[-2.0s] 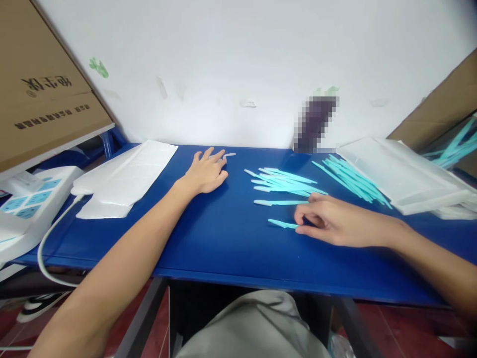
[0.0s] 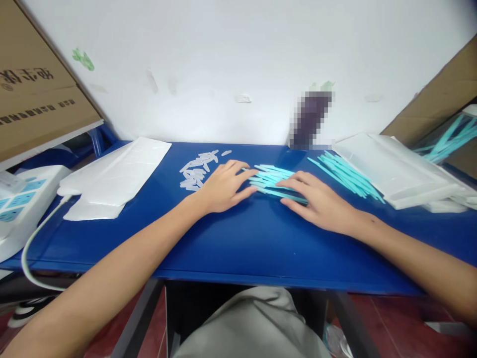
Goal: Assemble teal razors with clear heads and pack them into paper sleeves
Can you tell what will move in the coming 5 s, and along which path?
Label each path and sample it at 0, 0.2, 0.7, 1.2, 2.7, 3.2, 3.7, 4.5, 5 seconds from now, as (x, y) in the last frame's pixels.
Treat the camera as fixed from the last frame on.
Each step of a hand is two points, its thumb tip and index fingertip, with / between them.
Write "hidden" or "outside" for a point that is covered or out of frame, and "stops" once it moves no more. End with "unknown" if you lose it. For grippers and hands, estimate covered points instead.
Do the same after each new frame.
bunch of capped teal razors: (273, 179) (273, 181) (273, 190) (276, 198) (272, 154) (264, 179) (266, 156) (273, 155) (280, 153)
left hand: (257, 189)/(258, 174) (237, 169)/(239, 155) (270, 193)/(270, 168) (272, 203)/(273, 196) (263, 68)/(309, 82) (361, 46)/(356, 77) (293, 73)/(318, 65) (297, 59)/(309, 111) (313, 77)/(318, 121)
right hand: (285, 200)/(276, 188) (283, 201)/(276, 172) (285, 201)/(274, 194) (284, 206)/(278, 201) (245, 173)/(268, 178) (246, 162)/(264, 172) (236, 162)/(250, 178) (242, 154)/(257, 170) (243, 157)/(263, 174)

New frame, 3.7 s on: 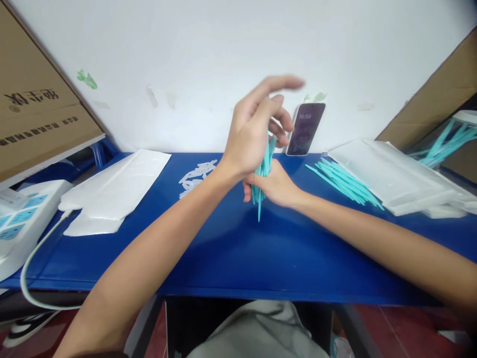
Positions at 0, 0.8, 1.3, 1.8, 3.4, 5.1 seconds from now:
bunch of capped teal razors: (262, 171) (270, 168) (276, 166) (275, 173) (244, 196) (250, 170)
white paper sleeve: (125, 184) (125, 184) (125, 184) (125, 184) (133, 146) (161, 174)
left hand: (284, 95)/(306, 87) (287, 80)/(302, 126) (303, 96)/(311, 136) (295, 131)/(302, 153) (159, 110)/(182, 121) (178, 145)/(178, 149)
right hand: (234, 176)/(248, 190) (239, 167)/(255, 181) (241, 169)/(261, 185) (253, 180)/(263, 188) (242, 200)/(253, 202) (269, 177)/(255, 169)

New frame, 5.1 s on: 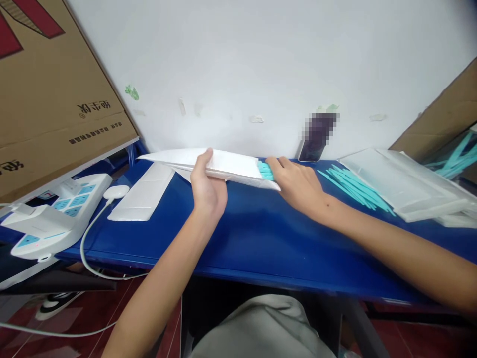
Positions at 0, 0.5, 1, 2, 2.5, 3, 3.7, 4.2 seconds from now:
bunch of capped teal razors: (266, 171) (297, 159) hidden hidden hidden hidden hidden hidden
white paper sleeve: (216, 165) (243, 206) (292, 202) (422, 164) (432, 177) stops
white paper sleeve: (184, 174) (184, 174) (184, 174) (198, 171) (189, 168) (178, 167) (163, 166) hidden
bunch of uncapped teal razors: (358, 189) (358, 189) (358, 189) (358, 189) (358, 189) (356, 185) (327, 177) (318, 174)
left hand: (213, 146)/(211, 150) (248, 196)/(252, 179) (289, 202)/(288, 182) (166, 151)/(178, 164) (191, 166)/(182, 162) unknown
right hand: (283, 178)/(270, 170) (283, 142)/(288, 145) unknown

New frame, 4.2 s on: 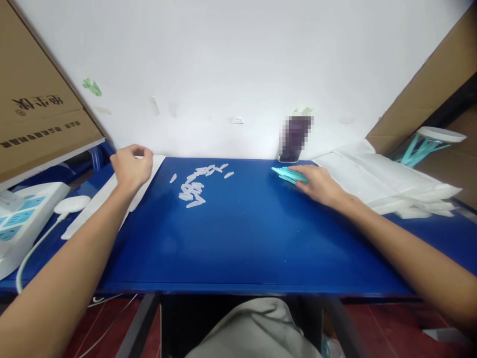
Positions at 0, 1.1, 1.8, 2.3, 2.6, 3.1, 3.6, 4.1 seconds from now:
bunch of uncapped teal razors: (294, 177) (256, 208) (258, 211) (256, 210) (256, 210) (258, 211) (263, 211) (258, 210)
right hand: (295, 182)/(284, 171) (266, 227)/(257, 213) (269, 222)/(257, 207) (264, 234)/(254, 204) (260, 233)/(250, 203) (268, 209)/(262, 201) (284, 195)/(285, 196) (267, 215)/(252, 204)

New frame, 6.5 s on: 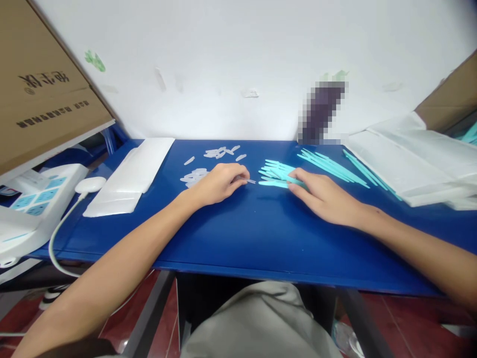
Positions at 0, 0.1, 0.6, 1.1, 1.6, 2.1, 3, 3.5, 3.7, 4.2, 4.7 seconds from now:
teal razor: (283, 185) (284, 185) (283, 182) (278, 188) (278, 196) (279, 195) (277, 203) stops
teal razor: hidden hidden hidden hidden hidden (286, 182) (281, 184) (283, 187) (286, 199) (282, 208) (282, 208)
clear razor cap: (251, 182) (253, 181) (256, 180) (257, 187) (255, 189) (255, 189) hidden hidden hidden (251, 197) (251, 197)
clear razor cap: hidden hidden hidden hidden hidden hidden (258, 184) (264, 186) (265, 198) (258, 205) (258, 205)
left hand: (246, 180)/(246, 184) (248, 181)/(248, 183) (256, 182)/(254, 181) (265, 193)/(264, 188) (256, 197)/(261, 174) (258, 196)/(261, 178) (266, 188)/(267, 184) (262, 196)/(268, 196) (263, 201)/(267, 202) (210, 154)/(211, 159) (241, 174)/(247, 172)
right hand: (288, 184)/(292, 189) (288, 184)/(292, 190) (291, 181)/(295, 187) (288, 185)/(293, 187) (289, 185)/(288, 189) (289, 186)/(283, 186) (286, 188)/(277, 186) (293, 184)/(286, 184) (293, 187)/(289, 189) (291, 188)/(291, 189) (290, 184)/(297, 188)

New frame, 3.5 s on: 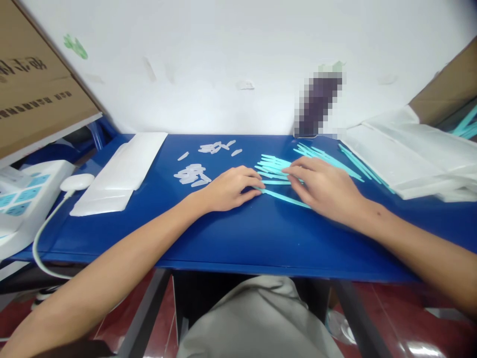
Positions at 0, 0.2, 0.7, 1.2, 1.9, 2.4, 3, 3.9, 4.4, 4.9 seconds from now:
teal razor: (279, 182) (281, 194) (278, 203) stops
teal razor: hidden hidden (280, 182) (289, 179) (281, 175) (277, 180) (275, 192) stops
clear razor cap: (259, 182) (260, 194) (253, 201) stops
clear razor cap: hidden hidden hidden (243, 165) (253, 177) (253, 181) (256, 190) stops
clear razor cap: hidden hidden hidden hidden hidden hidden hidden (239, 171) (246, 166) (249, 172)
left hand: (258, 192)/(264, 192) (259, 197)/(262, 198) (204, 149)/(205, 154) (236, 169)/(243, 168) (247, 176)/(247, 180) (252, 179)/(249, 184) (239, 165)/(242, 157) (234, 172)/(240, 173) (244, 165)/(248, 166) (247, 170)/(249, 171)
right hand: (289, 179)/(282, 179) (288, 182)/(285, 184) (287, 183)/(287, 184) (286, 179)/(292, 183) (290, 177)/(282, 177) (288, 179)/(281, 180) (281, 188)/(273, 187) (292, 178)/(283, 180) stops

